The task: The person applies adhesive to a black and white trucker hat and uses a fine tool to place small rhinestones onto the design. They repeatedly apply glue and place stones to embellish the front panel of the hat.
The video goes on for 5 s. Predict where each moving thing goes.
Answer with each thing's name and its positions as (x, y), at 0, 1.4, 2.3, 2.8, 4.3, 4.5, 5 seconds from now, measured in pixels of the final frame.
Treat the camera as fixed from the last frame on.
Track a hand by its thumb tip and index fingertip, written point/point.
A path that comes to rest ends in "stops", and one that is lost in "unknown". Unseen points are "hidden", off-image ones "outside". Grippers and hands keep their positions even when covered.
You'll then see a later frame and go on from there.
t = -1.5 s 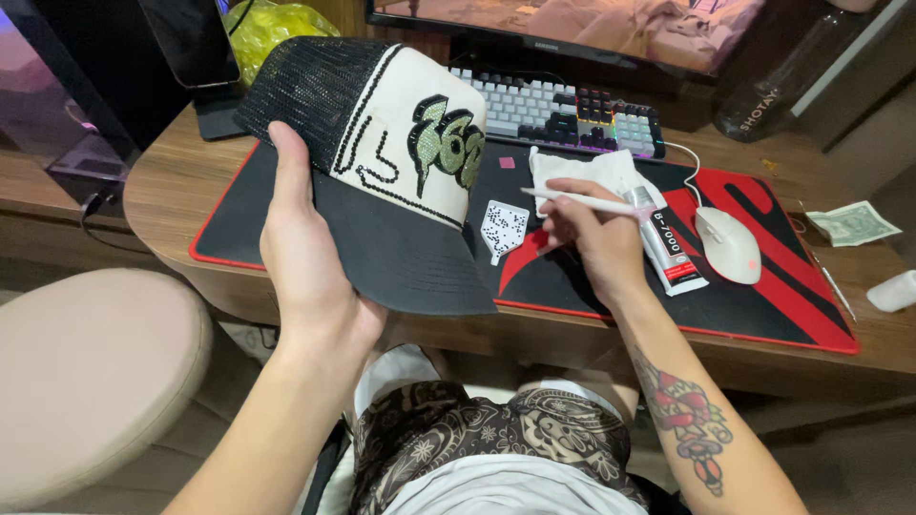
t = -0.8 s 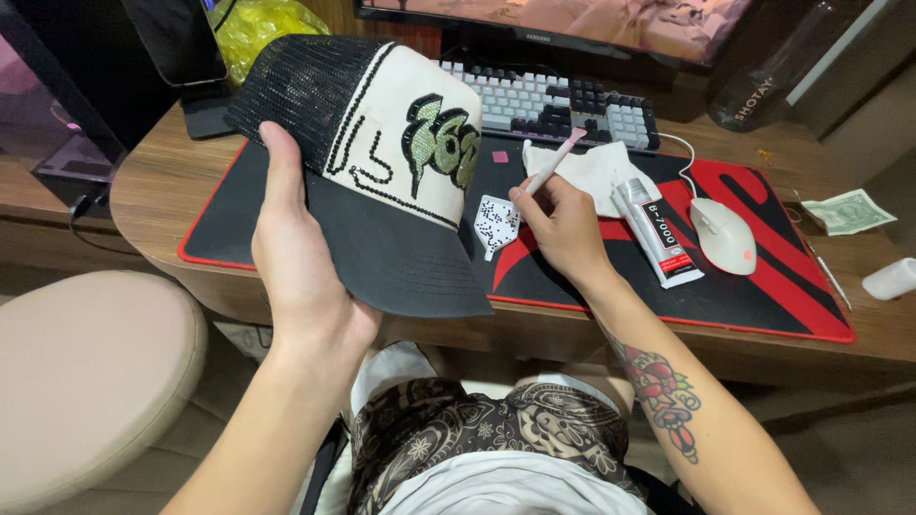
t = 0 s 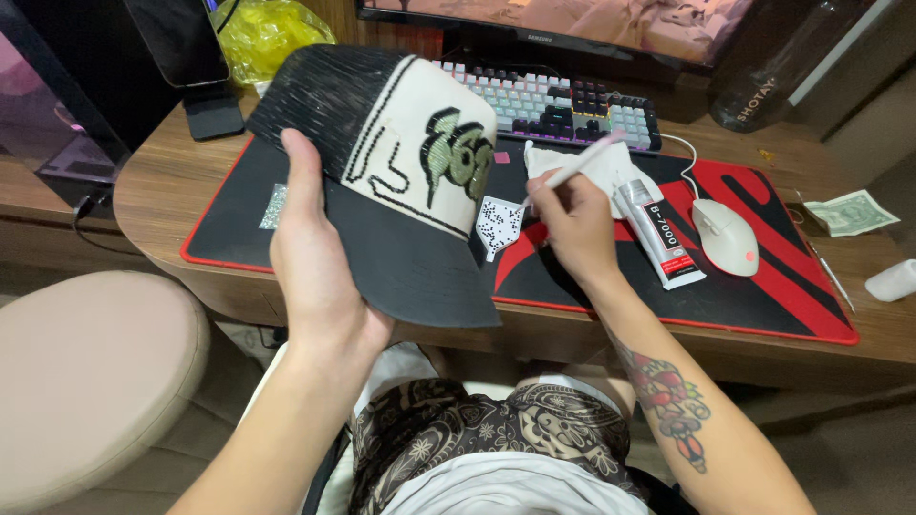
black and white trucker hat: (394, 175) (531, 280) (531, 281) (532, 281) (431, 200) (352, 156) (357, 161)
white and pink rhinestone picker pen: (572, 169) (766, 319) (766, 321) (767, 320) (706, 198) (604, 193) (553, 177)
left hand: (289, 137)/(357, 118) (469, 237)/(542, 263) (468, 237)/(543, 241) (470, 239)/(544, 240) (337, 144)/(419, 150) (242, 119)/(305, 95) (252, 123)/(318, 95)
right hand: (532, 186)/(532, 193) (623, 271)/(637, 264) (610, 271)/(626, 261) (609, 271)/(626, 263) (620, 194)/(629, 189) (549, 198)/(548, 201) (513, 197)/(515, 202)

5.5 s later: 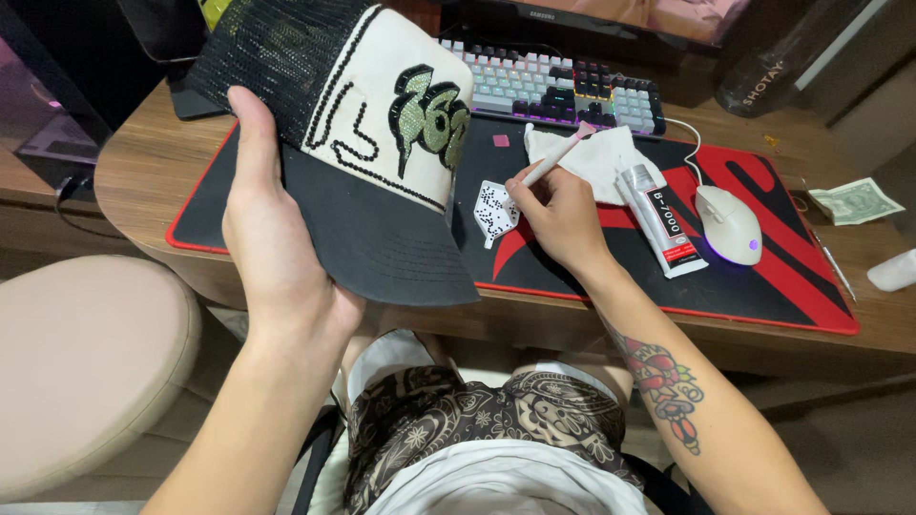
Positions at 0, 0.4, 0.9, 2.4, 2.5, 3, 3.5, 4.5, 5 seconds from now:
black and white trucker hat: (355, 143) (361, 144) (403, 165) (517, 254) stops
white and pink rhinestone picker pen: (550, 162) (549, 163) (659, 148) (770, 318) (766, 325) (763, 323) stops
left hand: (235, 97)/(309, 71) (243, 98)/(318, 74) (301, 114)/(368, 103) (429, 198)/(506, 201) (434, 201)/(517, 204) (434, 206)/(517, 208) (437, 207)/(526, 206) stops
right hand: (510, 184)/(509, 190) (510, 184)/(509, 190) (595, 151)/(590, 167) (637, 261)/(651, 255) (628, 260)/(639, 254) (627, 257)/(641, 251) (627, 257)/(641, 251) (623, 254)/(639, 250) (620, 252)/(636, 251)

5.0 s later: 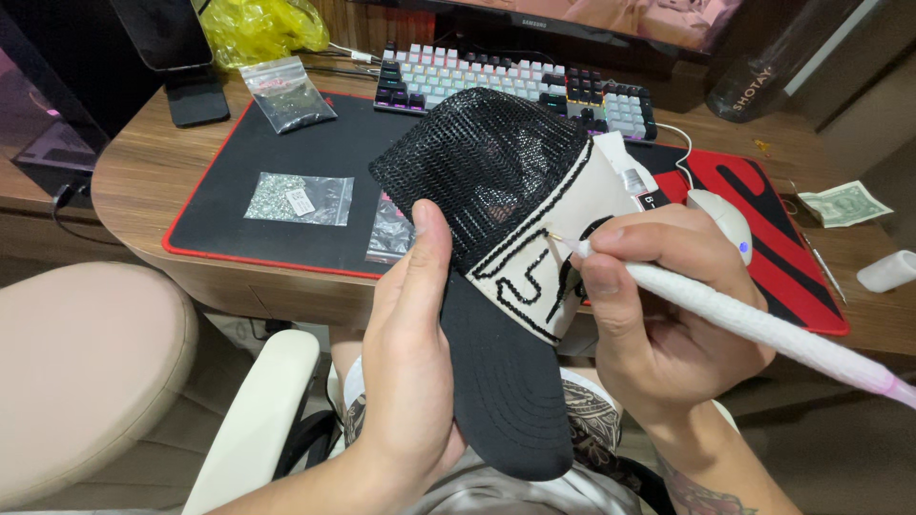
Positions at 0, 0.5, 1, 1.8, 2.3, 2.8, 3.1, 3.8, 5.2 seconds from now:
black and white trucker hat: (505, 257) (505, 257) (499, 261) (476, 237) (368, 162) (341, 148) (342, 147) (353, 156) (508, 271)
white and pink rhinestone picker pen: (736, 316) (737, 309) (775, 222) (676, 168) (582, 177) (560, 165) (551, 164) (549, 162) (750, 281)
left hand: (425, 211)/(511, 204) (421, 209)/(503, 215) (412, 189)/(497, 180) (384, 166)/(471, 171) (249, 106)/(347, 92) (217, 106)/(297, 68) (220, 103)/(307, 70) (236, 107)/(314, 81) (427, 210)/(487, 214)
right hand: (601, 252)/(618, 252) (606, 251)/(624, 248) (696, 195)/(691, 198) (636, 148)/(628, 154) (533, 189)/(531, 196) (519, 184)/(518, 193) (514, 186)/(513, 194) (511, 189)/(510, 198) (619, 236)/(629, 240)

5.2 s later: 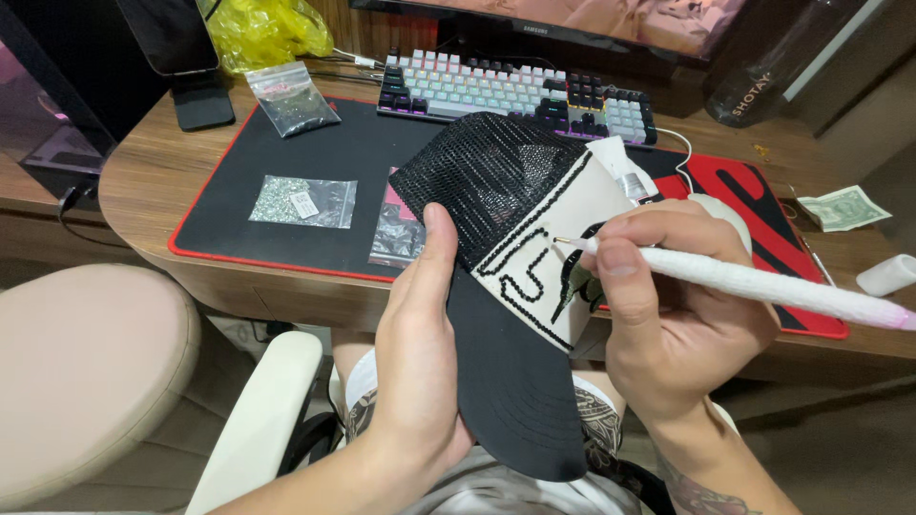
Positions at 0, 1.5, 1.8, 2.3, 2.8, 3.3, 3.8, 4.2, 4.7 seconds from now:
black and white trucker hat: (508, 272) (507, 273) (506, 273) (500, 261) (479, 228) (438, 199) (428, 189) (374, 157) (376, 160)
white and pink rhinestone picker pen: (744, 282) (739, 283) (739, 281) (754, 232) (700, 179) (602, 191) (597, 187) (561, 171) (543, 168)
left hand: (430, 212)/(488, 216) (435, 213)/(516, 211) (433, 213)/(509, 219) (423, 196)/(487, 199) (383, 192)/(445, 184) (338, 176)/(394, 152) (333, 173)/(375, 153) (277, 140)/(324, 113) (280, 140)/(328, 111)
right hand: (617, 238)/(626, 242) (607, 239)/(616, 241) (608, 238)/(616, 240) (659, 201)/(658, 210) (653, 160)/(648, 163) (548, 194)/(549, 202) (545, 194)/(544, 200) (515, 189)/(514, 198) (501, 193)/(499, 202)

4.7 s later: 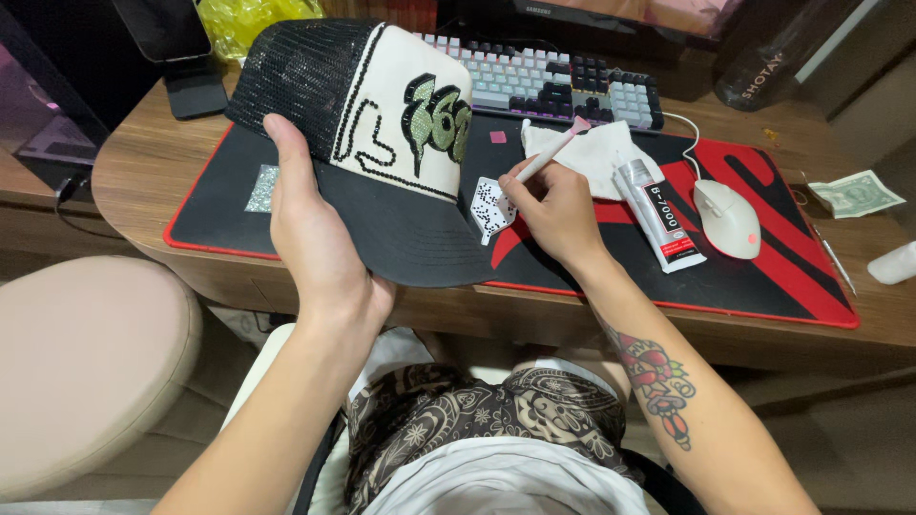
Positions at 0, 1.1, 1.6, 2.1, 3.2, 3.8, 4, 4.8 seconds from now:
black and white trucker hat: (372, 147) (382, 156) (382, 157) (388, 159) (415, 176) (511, 257) stops
white and pink rhinestone picker pen: (547, 154) (551, 156) (556, 161) (561, 156) (623, 161) (752, 268) (744, 273) (742, 272)
left hand: (270, 127)/(321, 96) (280, 128)/(333, 102) (285, 131)/(329, 110) (292, 133)/(337, 111) (321, 143)/(368, 133) (428, 207)/(492, 215) (428, 207)/(499, 203) (427, 207)/(497, 223)
right hand: (504, 180)/(502, 190) (511, 186)/(509, 194) (517, 185)/(518, 193) (523, 177)/(523, 185) (570, 164)/(568, 167) (624, 223)/(630, 232) (617, 228)/(626, 237) (612, 227)/(623, 234)

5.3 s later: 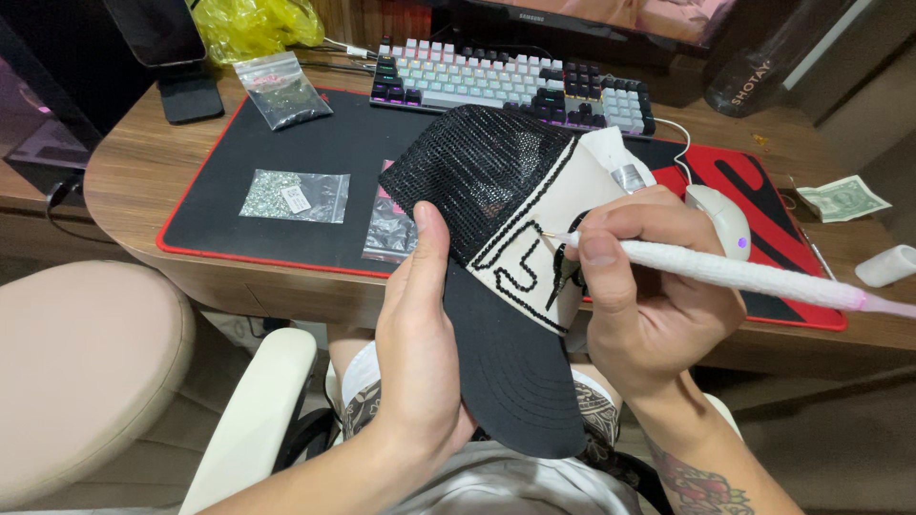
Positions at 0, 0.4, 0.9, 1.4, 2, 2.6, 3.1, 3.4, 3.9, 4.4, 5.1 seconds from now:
black and white trucker hat: (502, 260) (502, 261) (502, 259) (510, 257) (495, 231) (473, 214) (473, 214) (474, 214) (480, 215) (495, 205) (493, 201)
white and pink rhinestone picker pen: (730, 272) (729, 270) (734, 261) (780, 206) (755, 189) (725, 184) (718, 184) (716, 186) (727, 187) (730, 164) (686, 161)
left hand: (422, 212)/(491, 206) (424, 211)/(495, 208) (424, 207)/(493, 202) (423, 199)/(485, 189) (406, 193)/(469, 190) (386, 188)/(455, 176) (388, 187)/(455, 177) (388, 187)/(455, 177) (384, 184)/(443, 178) (381, 174)/(437, 175) (376, 169)/(447, 165)
right hand: (599, 229)/(608, 235) (597, 228)/(605, 236) (612, 218)/(618, 227) (709, 182)/(698, 192) (663, 165)/(655, 177) (639, 169)/(635, 179) (630, 171)/(629, 181) (625, 175)/(624, 184) (637, 173)/(634, 185) (674, 152)/(658, 171) (678, 144)/(662, 160)

